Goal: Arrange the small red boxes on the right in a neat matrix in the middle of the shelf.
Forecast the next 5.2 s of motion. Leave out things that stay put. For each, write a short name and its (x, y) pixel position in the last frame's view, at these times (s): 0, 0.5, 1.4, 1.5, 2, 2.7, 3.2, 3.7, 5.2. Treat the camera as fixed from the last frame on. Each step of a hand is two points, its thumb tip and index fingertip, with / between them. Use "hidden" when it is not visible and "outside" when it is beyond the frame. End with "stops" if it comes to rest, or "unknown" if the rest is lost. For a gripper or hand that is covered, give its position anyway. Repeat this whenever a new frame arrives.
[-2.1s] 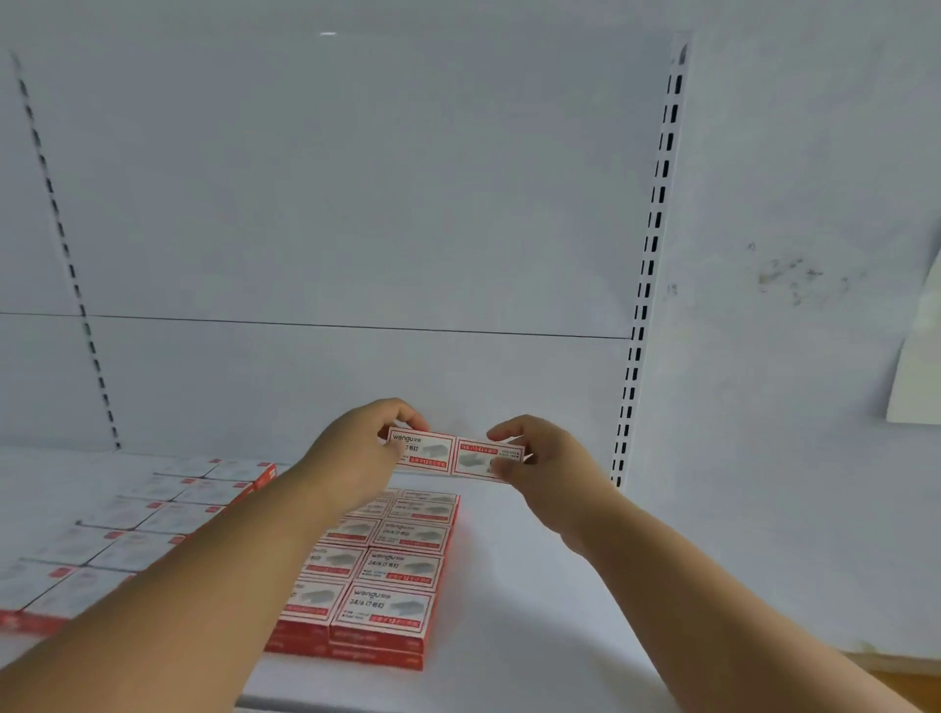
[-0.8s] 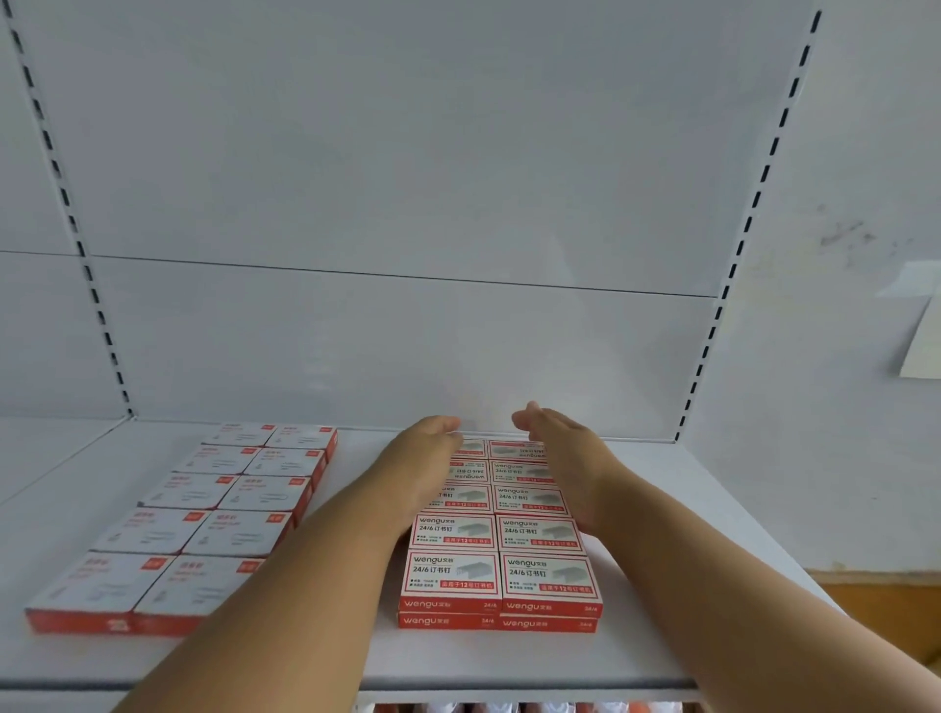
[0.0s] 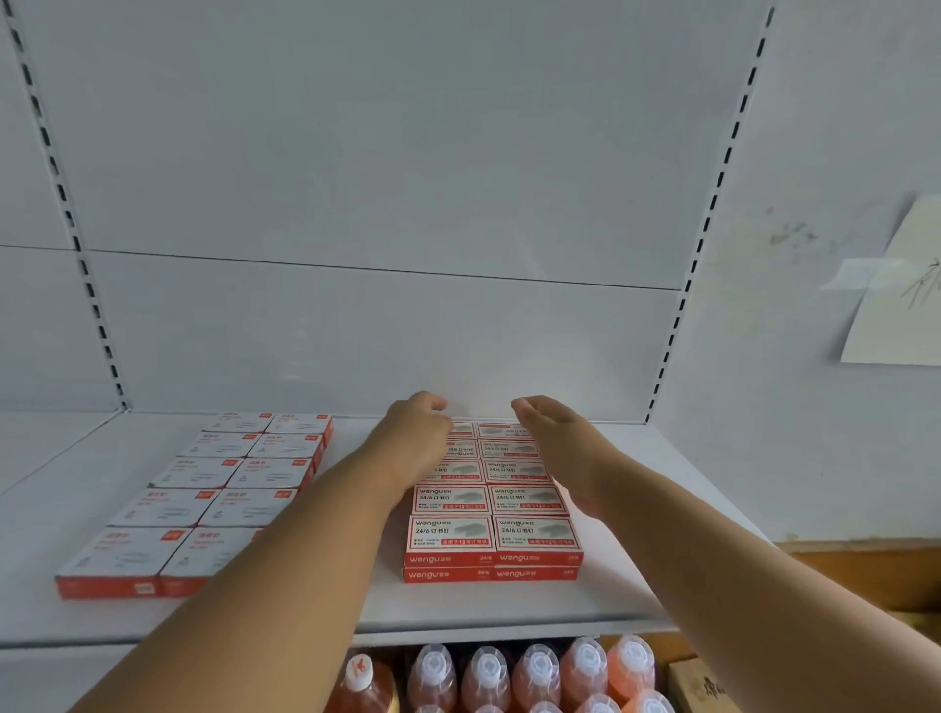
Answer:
left hand: (443, 413)/(447, 398) (463, 539)/(437, 471) (464, 562)/(449, 502) (466, 560)/(450, 500) (491, 560)/(489, 493) (492, 557)/(496, 505) (430, 476)/(408, 509) (433, 468)/(409, 509) (426, 441)/(406, 464)
right hand: (518, 398)/(502, 414) (528, 555)/(545, 487) (530, 563)/(547, 522) (528, 562)/(546, 523) (526, 570)/(529, 518) (515, 566)/(516, 532) (544, 473)/(572, 519) (542, 470)/(566, 517) (547, 450)/(567, 491)

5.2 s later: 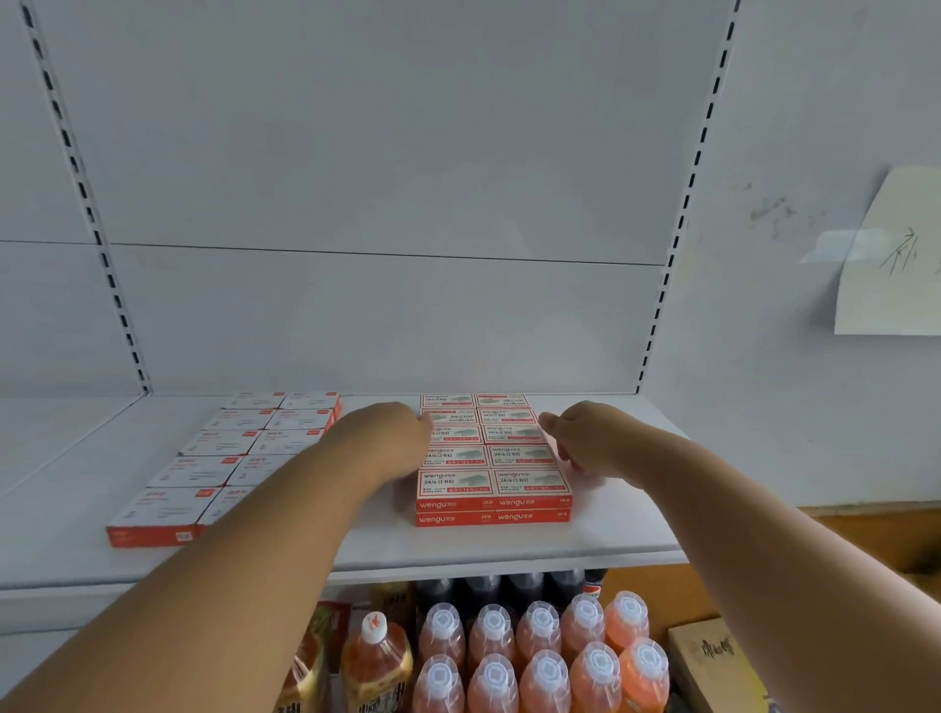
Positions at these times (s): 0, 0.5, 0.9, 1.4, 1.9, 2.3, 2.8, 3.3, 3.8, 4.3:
left hand: (428, 408)/(411, 431) (433, 415)/(414, 451) (434, 396)/(410, 427) (428, 398)/(411, 420) (422, 410)/(416, 434) (423, 394)/(415, 401) (423, 404)/(417, 423) (461, 393)/(472, 387) stops
right hand: (540, 413)/(559, 450) (526, 416)/(547, 445) (526, 399)/(548, 439) (518, 399)/(533, 426) (519, 402)/(538, 432) (522, 388)/(546, 429) (521, 394)/(526, 409) (486, 391)/(483, 394) (488, 390)/(483, 399) (495, 385)/(482, 396)

